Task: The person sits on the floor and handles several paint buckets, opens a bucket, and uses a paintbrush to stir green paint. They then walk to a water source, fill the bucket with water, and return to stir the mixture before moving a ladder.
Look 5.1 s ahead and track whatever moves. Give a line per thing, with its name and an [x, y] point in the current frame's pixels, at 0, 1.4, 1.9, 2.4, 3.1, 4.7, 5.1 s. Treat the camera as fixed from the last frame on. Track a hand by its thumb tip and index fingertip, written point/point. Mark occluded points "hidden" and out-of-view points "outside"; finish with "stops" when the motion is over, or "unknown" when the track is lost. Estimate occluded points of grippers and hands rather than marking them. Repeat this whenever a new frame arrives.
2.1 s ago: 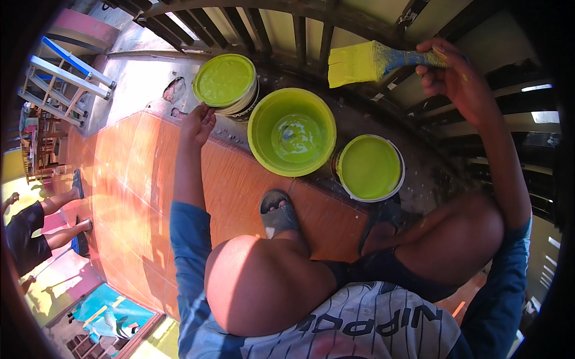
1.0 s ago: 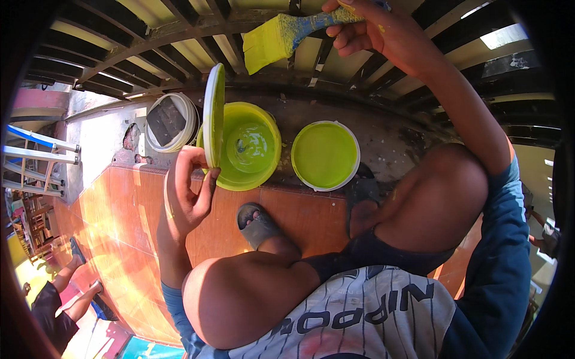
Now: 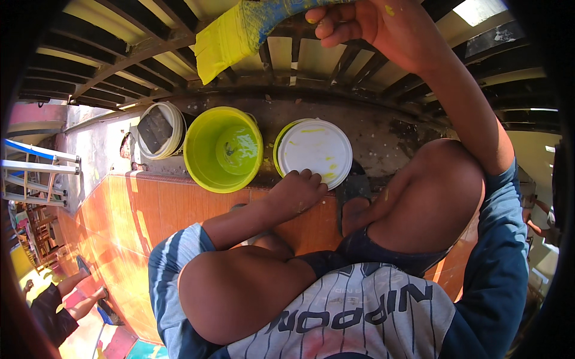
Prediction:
blue-handled paintbrush: [255, 23] [242, 40] [241, 49] [185, 105] [238, 141] hidden hidden
left hand: [310, 197]/[314, 190] [315, 181]/[317, 148] [320, 183]/[321, 148] [287, 179]/[292, 174] [209, 184]/[213, 176] unknown
right hand: outside outside outside/[281, 8] [220, 85]/[214, 84] [245, 138]/[249, 140] unknown

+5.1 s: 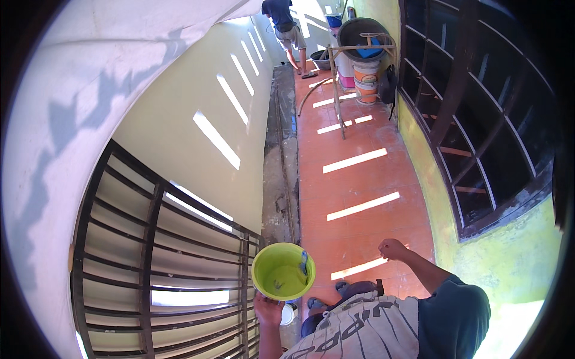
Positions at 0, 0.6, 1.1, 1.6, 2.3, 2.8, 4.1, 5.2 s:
blue-handled paintbrush: [304, 265] [293, 184] [316, 124] [301, 86] [294, 59] [294, 46] [318, 28] [321, 29]
blue bucket with lime-green interior: [283, 272] [276, 188] [302, 129] [289, 93] [285, 64] [286, 51] [313, 30] [315, 32]
left hand: [258, 292]/[267, 286] [249, 193]/[259, 193] [278, 128]/[287, 130] [269, 90]/[278, 93] [271, 59]/[277, 62] [274, 46]/[279, 49] [305, 27]/[308, 29] [308, 26]/[311, 28]
right hand: [378, 249]/[379, 252] [381, 252]/[381, 255] [373, 231]/[372, 236] [355, 115]/[355, 118] [334, 123]/[334, 127] [317, 67]/[317, 69] [320, 23]/[319, 24] [336, 7]/[339, 7]

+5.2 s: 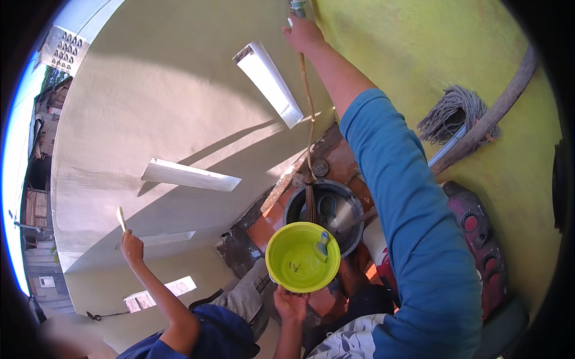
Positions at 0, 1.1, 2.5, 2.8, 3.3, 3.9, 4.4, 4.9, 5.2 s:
blue-handled paintbrush: [322, 246] [326, 234] [327, 241] [327, 245] [327, 247] [340, 226] [343, 219] [331, 221] [322, 218]
blue bucket with lime-green interior: [303, 258] [309, 245] [311, 249] [310, 252] [311, 250] [321, 215] [327, 203] [314, 203] [308, 205]
tan water hose: [311, 108] [306, 112] [385, 123] [382, 126] [369, 126] [322, 167] [316, 181] [308, 188] [303, 194]
left hand: [278, 286]/[288, 277] [287, 272]/[295, 263] [286, 272]/[295, 265] [285, 274]/[294, 267] [287, 267]/[294, 263] [334, 206]/[329, 198] [326, 198]/[324, 195] [311, 199]/[312, 198] [292, 209]/[288, 199]
right hand: [286, 29]/[296, 21] [306, 94]/[316, 89] [384, 123]/[389, 122] [380, 123]/[386, 120] [366, 124]/[369, 127] [317, 155]/[319, 157] [360, 211]/[360, 205] [353, 221]/[351, 214] [351, 216]/[350, 210]

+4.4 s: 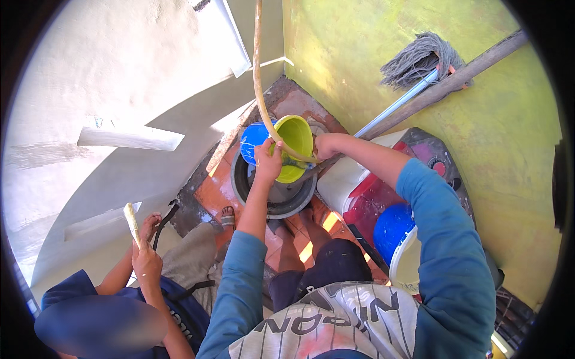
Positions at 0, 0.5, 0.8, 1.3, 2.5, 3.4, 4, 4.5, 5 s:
blue-handled paintbrush: [301, 165] [288, 167] [276, 165] [258, 185] [290, 184] [294, 186] [295, 184] stops
blue bucket with lime-green interior: [281, 148] [268, 149] [260, 152] [244, 180] [278, 177] [282, 182] stops
tan water hose: [269, 124] [259, 135] [255, 142] [272, 118] [301, 93] [305, 103] [311, 107] [312, 108] [313, 115]
left hand: [280, 142]/[277, 140] [264, 144]/[265, 144] [243, 158]/[237, 148] [233, 192]/[225, 186] [265, 185]/[259, 181] [268, 192]/[260, 188] [266, 194]/[258, 192] [266, 194]/[262, 192] [267, 194]/[264, 192]
right hand: [318, 157]/[317, 151] [309, 169]/[306, 162] [306, 164]/[305, 158] [309, 128]/[309, 122] [290, 84]/[296, 80] [298, 103]/[303, 93] [304, 102]/[306, 91] [307, 98]/[309, 93] [308, 106]/[310, 100]

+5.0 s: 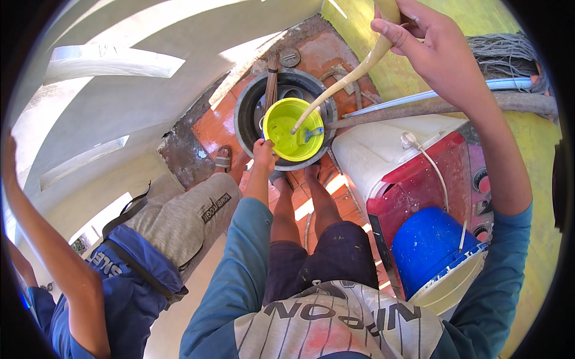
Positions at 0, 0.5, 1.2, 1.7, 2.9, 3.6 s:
tan water hose: [382, 45] [380, 48] [378, 52] [375, 51] [384, 56] [383, 57]
right hand: [378, 26]/[381, 20] [379, 35]/[383, 30] [370, 45]/[374, 38] [365, 47]/[366, 41] [371, 48]/[371, 45] [366, 48]/[366, 39]

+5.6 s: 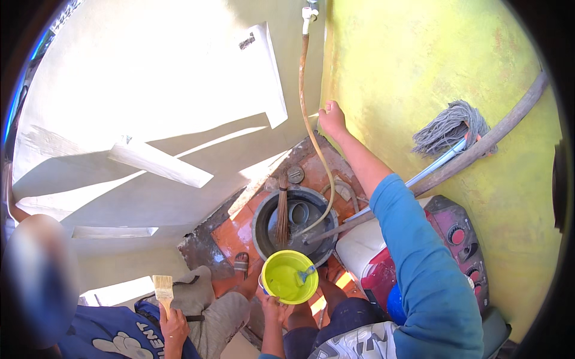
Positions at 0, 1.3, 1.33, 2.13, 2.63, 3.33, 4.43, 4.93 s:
blue-handled paintbrush: [305, 275] [304, 330] [304, 334] outside outside outside outside outside
blue bucket with lime-green interior: [289, 277] [285, 327] [285, 331] outside outside outside outside outside
left hand: [277, 297]/[271, 290] [264, 341]/[260, 334] [263, 345]/[260, 338] outside outside outside outside outside
right hand: [319, 111]/[328, 103] outside outside outside outside outside outside outside

